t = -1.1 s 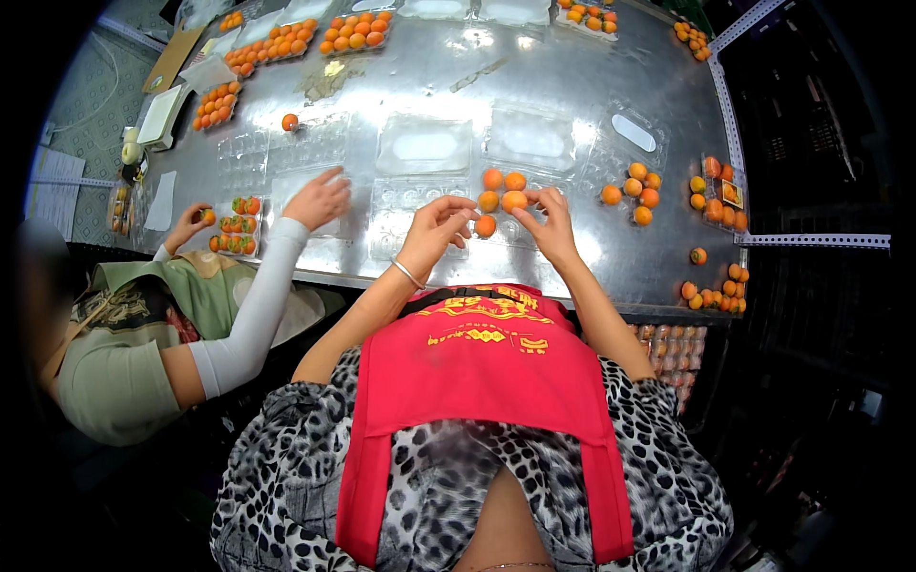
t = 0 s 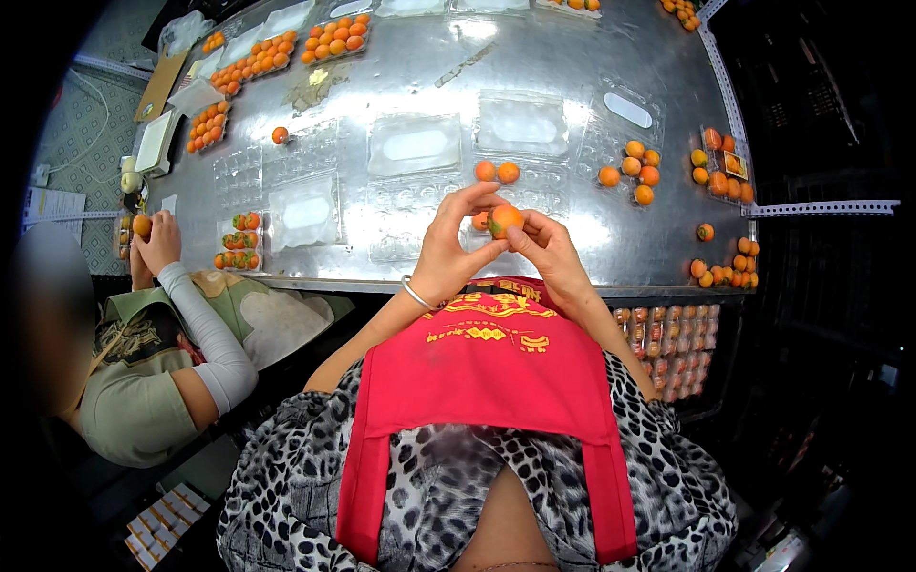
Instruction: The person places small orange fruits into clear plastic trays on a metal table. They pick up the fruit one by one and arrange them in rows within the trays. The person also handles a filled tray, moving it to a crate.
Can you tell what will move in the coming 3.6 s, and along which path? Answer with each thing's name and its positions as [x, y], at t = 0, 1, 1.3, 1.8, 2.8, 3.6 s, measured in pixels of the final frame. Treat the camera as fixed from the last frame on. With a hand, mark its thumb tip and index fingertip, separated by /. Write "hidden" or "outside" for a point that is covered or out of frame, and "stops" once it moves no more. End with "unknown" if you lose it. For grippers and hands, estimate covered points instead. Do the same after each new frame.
small orange fruit: [505, 220] [482, 209] [429, 182] [434, 185] [447, 192] [447, 192]
small orange fruit: [508, 172] [508, 172] [508, 172] [508, 172] [503, 218] [503, 224]
left hand: [505, 243]/[492, 187] [475, 224]/[468, 191] [430, 198]/[422, 174] [450, 202]/[452, 187] [482, 208]/[506, 205] [479, 213]/[507, 211]
right hand: [512, 226]/[501, 224] [512, 230]/[528, 187] [529, 238]/[540, 207] [515, 195]/[519, 170] [500, 243]/[505, 202] [502, 246]/[504, 204]

